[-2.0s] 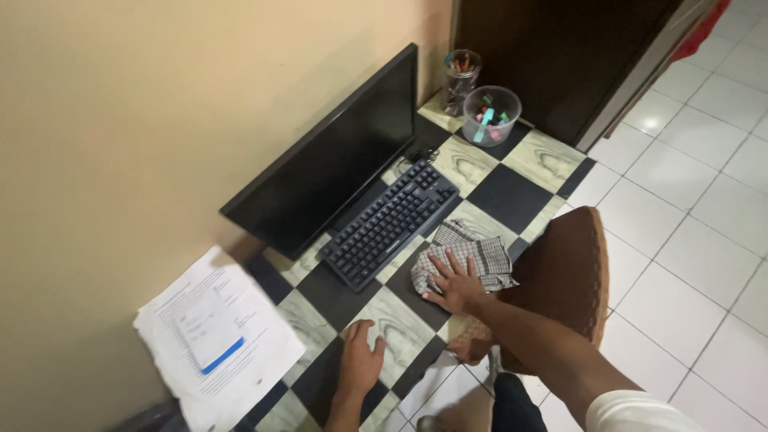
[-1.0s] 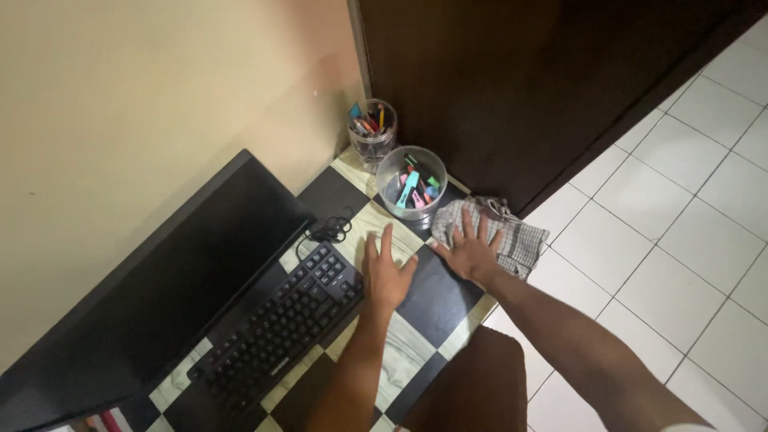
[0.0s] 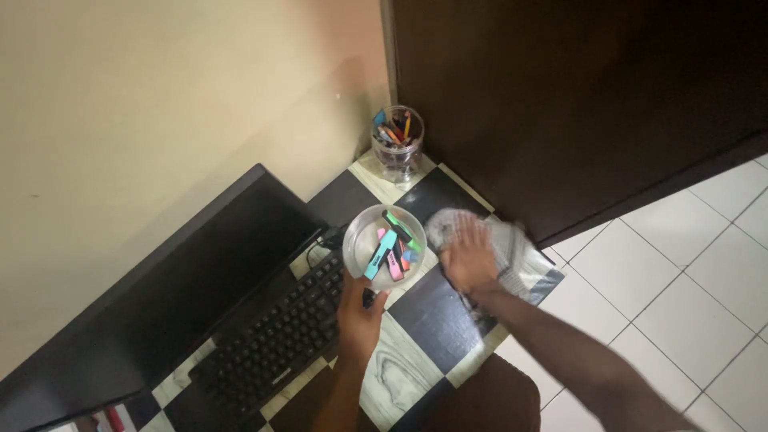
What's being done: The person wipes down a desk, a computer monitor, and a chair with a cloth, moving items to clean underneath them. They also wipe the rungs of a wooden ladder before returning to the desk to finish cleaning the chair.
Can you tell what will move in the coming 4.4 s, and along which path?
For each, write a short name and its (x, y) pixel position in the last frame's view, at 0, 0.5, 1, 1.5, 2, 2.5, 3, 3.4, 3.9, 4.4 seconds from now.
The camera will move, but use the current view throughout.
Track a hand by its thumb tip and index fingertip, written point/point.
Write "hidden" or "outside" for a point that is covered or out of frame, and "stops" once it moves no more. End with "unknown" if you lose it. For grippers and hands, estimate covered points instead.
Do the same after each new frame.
grey checkered cloth: (490, 252) (458, 207) (452, 218) (510, 273) (501, 271) (494, 276) (421, 251) (406, 245) (392, 203) (385, 196)
clear plastic tub of highlighters: (384, 247) (367, 265) (360, 265) (395, 237) (435, 187) (427, 163) stops
clear jar of pencils: (397, 143) (397, 143) (397, 143) (397, 143) (397, 143) (397, 143) (364, 116) (349, 112) (347, 95) (349, 105)
left hand: (386, 292)/(373, 274) (371, 312)/(354, 297) (366, 312)/(345, 297) (393, 282)/(377, 271) (430, 224)/(415, 212) (397, 166)/(363, 146) (388, 134)/(326, 104) (373, 125)/(313, 92) (374, 117)/(307, 72) (375, 128)/(311, 86)
right hand: (445, 249)/(457, 223) (424, 201)/(440, 177) (420, 224)/(429, 203) (474, 271)/(491, 246) (469, 274)/(486, 253) (457, 294)/(459, 285) (389, 278)/(381, 250) (378, 261)/(369, 237) (362, 212)/(364, 187) (351, 195)/(365, 175)

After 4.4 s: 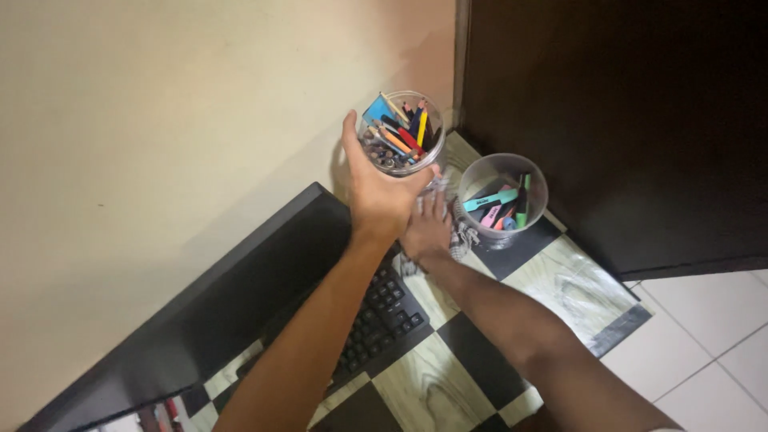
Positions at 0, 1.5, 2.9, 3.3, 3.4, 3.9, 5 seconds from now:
grey checkered cloth: (438, 222) (437, 218) (539, 322) (556, 324) (559, 298) (501, 307) (566, 297)
clear plastic tub of highlighters: (502, 198) (502, 198) (502, 198) (487, 248) (453, 267) (398, 312) (423, 305)
clear jar of pencils: (400, 136) (390, 141) (442, 166) stops
left hand: (434, 170)/(351, 114) (424, 166)/(339, 130) (448, 211)/(412, 196) (446, 255)/(434, 229) (422, 274)/(415, 248) (375, 314)/(374, 278) (399, 315)/(396, 286)
right hand: (397, 221)/(414, 196) (402, 238)/(412, 208) (496, 356)/(487, 322) (499, 337)/(500, 306) (502, 305)/(508, 270) (449, 334)/(448, 297) (508, 305)/(517, 267)

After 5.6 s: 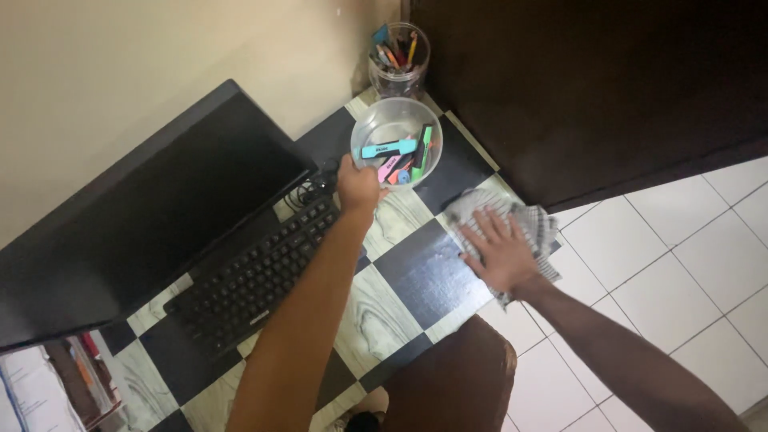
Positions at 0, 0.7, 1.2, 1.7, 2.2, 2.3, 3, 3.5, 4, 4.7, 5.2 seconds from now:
grey checkered cloth: (504, 234) (503, 218) (451, 233) (369, 173) (394, 208) (410, 233) (392, 346) (403, 408) outside (428, 342) (396, 358)
clear plastic tub of highlighters: (396, 144) (433, 128) (452, 128) (452, 128) (452, 128) (452, 128) (452, 128) (452, 128) (452, 128) hidden hidden
left hand: (371, 172)/(369, 156) (413, 133)/(394, 132) (305, 356)/(275, 327) (290, 340)/(270, 318) (286, 342)/(262, 321) (284, 342)/(262, 320) (273, 344)/(251, 320) (267, 350)/(244, 322) (267, 353)/(245, 326) (262, 351)/(263, 329) (273, 344)/(273, 325)
right hand: (460, 256)/(459, 224) (461, 228)/(469, 199) (422, 261)/(414, 234) (335, 190)/(323, 172) (368, 226)/(359, 201) (383, 247)/(377, 221) (364, 352)/(362, 324) outside/(394, 413) outside (428, 384)/(423, 347) (361, 374)/(372, 353)

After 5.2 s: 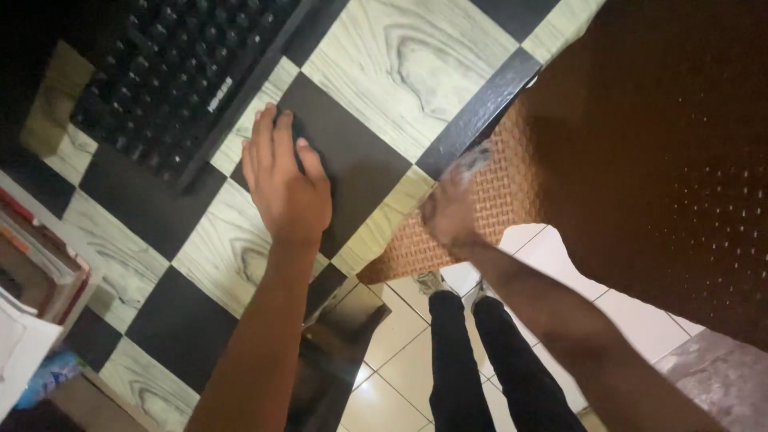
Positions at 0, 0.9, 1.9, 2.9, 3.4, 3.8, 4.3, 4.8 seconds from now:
grey checkered cloth: (468, 170) hidden (421, 230) (487, 202) (576, 208) (574, 212) (619, 175) (685, 106)
left hand: (301, 142)/(290, 111) (300, 151)/(287, 122) (298, 152)/(287, 122) (298, 155)/(286, 129) (294, 155)/(280, 126) stops
right hand: (426, 203)/(433, 176) (374, 232)/(375, 207) (411, 259)/(402, 239) (521, 267)/(479, 226) (585, 247)/(567, 216) (605, 264)/(578, 222) (663, 221)/(630, 181) (749, 143)/(703, 122)

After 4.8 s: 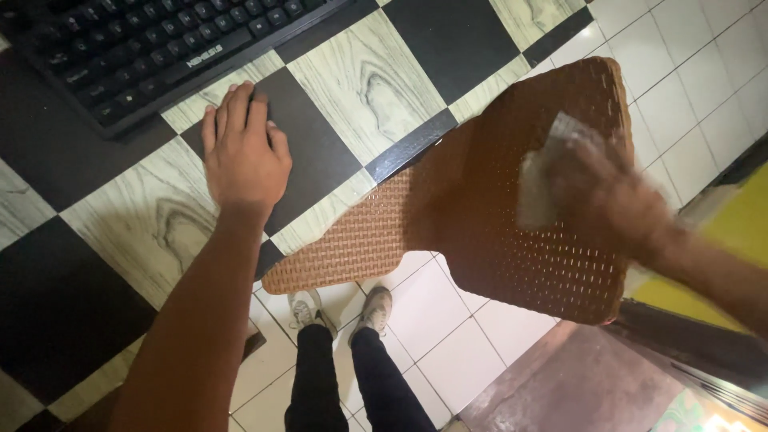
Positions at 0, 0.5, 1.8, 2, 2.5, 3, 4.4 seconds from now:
grey checkered cloth: (554, 172) (561, 162) (485, 221) (478, 166) (462, 182) (454, 183) (378, 239)
right hand: (585, 200)/(563, 184) (573, 195)/(541, 169) (499, 232)/(478, 199) (482, 198)/(465, 164) (467, 219)/(452, 189) (447, 216)/(438, 188) (347, 257)/(347, 243)

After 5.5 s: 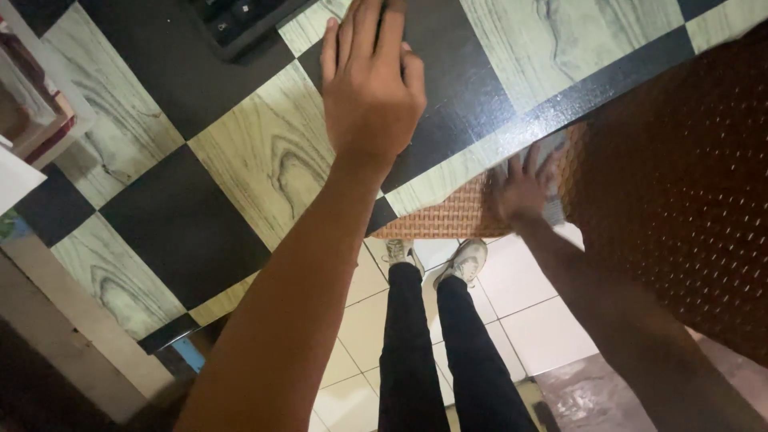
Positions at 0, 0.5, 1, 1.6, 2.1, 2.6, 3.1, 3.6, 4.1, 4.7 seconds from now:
grey checkered cloth: (536, 174) (453, 236) (492, 187) (517, 181) (445, 234) (527, 187) (475, 212) (561, 150) (442, 226) (485, 192)
left hand: (399, 48)/outside (406, 49)/(405, 0) (407, 50)/(408, 6) (406, 49)/(409, 5) (412, 47)/(416, 0) (414, 50)/(417, 7) stops
right hand: (493, 169)/(513, 143) (412, 249)/(409, 219) (438, 161)/(451, 140) (491, 200)/(512, 178) (392, 230)/(392, 216) (477, 159)/(485, 141) (432, 224)/(430, 201) (482, 138)/(497, 122) (421, 265)/(413, 236) (446, 194)/(456, 180)

